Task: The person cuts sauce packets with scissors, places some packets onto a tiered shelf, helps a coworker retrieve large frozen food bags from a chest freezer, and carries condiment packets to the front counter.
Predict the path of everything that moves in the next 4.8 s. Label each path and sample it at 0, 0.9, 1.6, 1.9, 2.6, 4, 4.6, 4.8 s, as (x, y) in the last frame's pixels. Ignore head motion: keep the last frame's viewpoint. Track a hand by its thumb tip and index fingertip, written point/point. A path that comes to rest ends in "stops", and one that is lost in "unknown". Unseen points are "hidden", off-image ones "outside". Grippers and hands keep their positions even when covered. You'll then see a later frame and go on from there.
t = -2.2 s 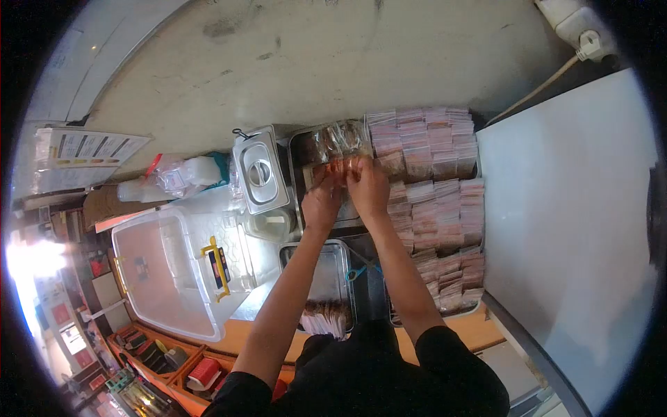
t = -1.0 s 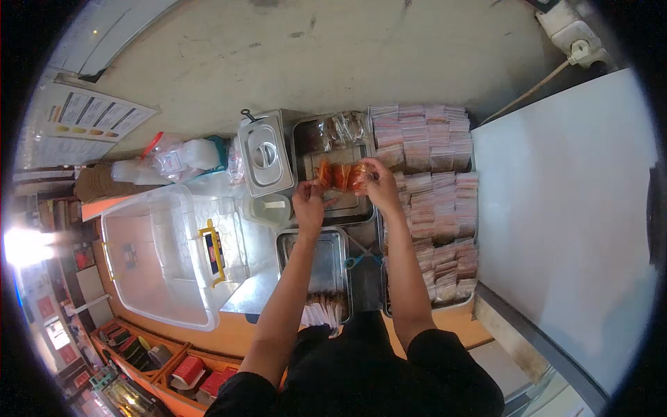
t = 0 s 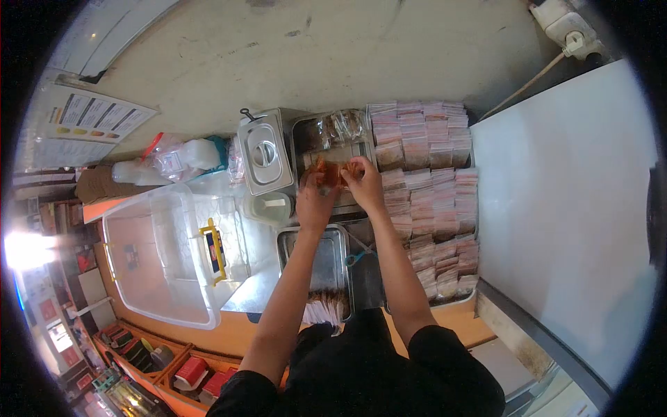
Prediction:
bunch of orange sauce packets: (335, 174) (335, 172) (330, 169) (333, 174) (214, 377) (115, 362) (89, 346) (87, 342)
left hand: (335, 183)/(323, 170) (325, 172)/(319, 177) (333, 173)/(323, 166) (328, 174)/(323, 169) (211, 388)/(210, 381) (117, 365)/(117, 364) (89, 345)/(89, 345) (83, 348)/(83, 348)
right hand: (344, 170)/(352, 159) (349, 171)/(356, 158) (342, 174)/(358, 158) (347, 174)/(358, 156) (229, 359)/(221, 339) (114, 359)/(113, 356) (87, 343)/(89, 343) (84, 339)/(86, 340)

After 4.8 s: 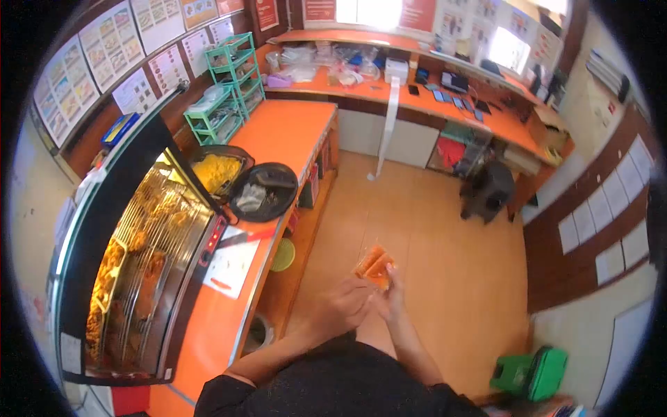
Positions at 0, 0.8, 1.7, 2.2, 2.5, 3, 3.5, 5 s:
bunch of orange sauce packets: (374, 267) (329, 100) (305, 102) (305, 104) (299, 99) (257, 76) hidden hidden
single red sauce packet: hidden hidden hidden (260, 86) (265, 98) (260, 93) (260, 93) (262, 111)
left hand: (371, 296)/(370, 289) (297, 96)/(299, 99) (234, 92)/(231, 90) (255, 82)/(253, 84) (267, 97)/(259, 98) (267, 79)/(259, 81) (247, 83)/(247, 83) (268, 118)/(257, 119)
right hand: (389, 264)/(377, 257) (334, 95)/(327, 100) (305, 99)/(302, 108) (304, 100)/(302, 109) (300, 95)/(295, 102) (258, 79)/(256, 73) (251, 83)/(246, 83) (246, 86)/(242, 86)

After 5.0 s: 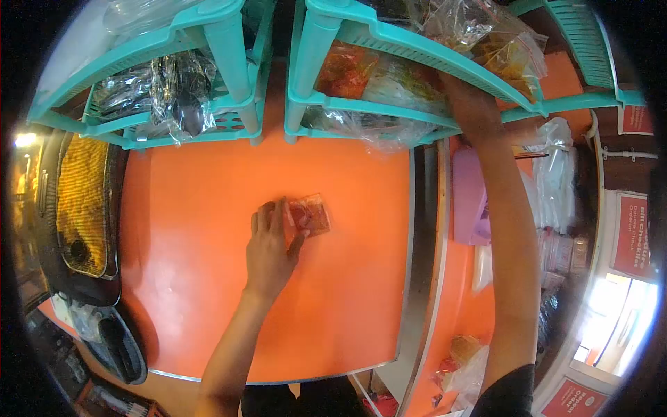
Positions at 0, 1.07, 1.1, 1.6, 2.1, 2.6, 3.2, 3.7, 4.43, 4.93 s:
left hand: (300, 231)/(283, 197) (453, 85)/(448, 77) (452, 86)/(446, 77) (467, 146)/(479, 94) (215, 399)/(221, 398) (194, 414)/(200, 413) (140, 413)/(140, 409) (96, 377)/(97, 374) (54, 344)/(56, 343) unknown
right hand: (441, 77)/(435, 57) (364, 345)/(367, 336) (361, 350)/(364, 341) (375, 384)/(371, 367) (264, 394)/(265, 383) (178, 388)/(176, 380) (103, 335)/(106, 330) (54, 321)/(56, 319) unknown

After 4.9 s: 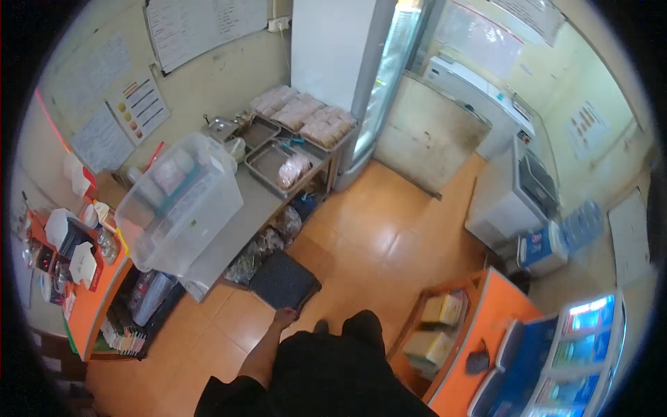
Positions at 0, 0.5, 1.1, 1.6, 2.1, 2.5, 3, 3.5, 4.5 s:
bunch of brown sauce packets: (240, 120) (240, 120) (240, 120) (240, 120) (239, 121) (241, 110) (248, 105) (301, 298) outside
left hand: (295, 313)/(294, 314) (297, 200)/(296, 203) (269, 120)/(258, 116) (248, 126)/(228, 123) (244, 126)/(227, 127) (250, 110)/(236, 113) (254, 116)/(242, 122) (313, 323)/(283, 304) outside
right hand: (385, 364)/(382, 366) (404, 203)/(402, 209) (272, 113)/(271, 119) (245, 115)/(248, 119) (236, 119)/(242, 117) (243, 102)/(243, 109) (258, 100)/(248, 88) (316, 271)/(281, 287) outside

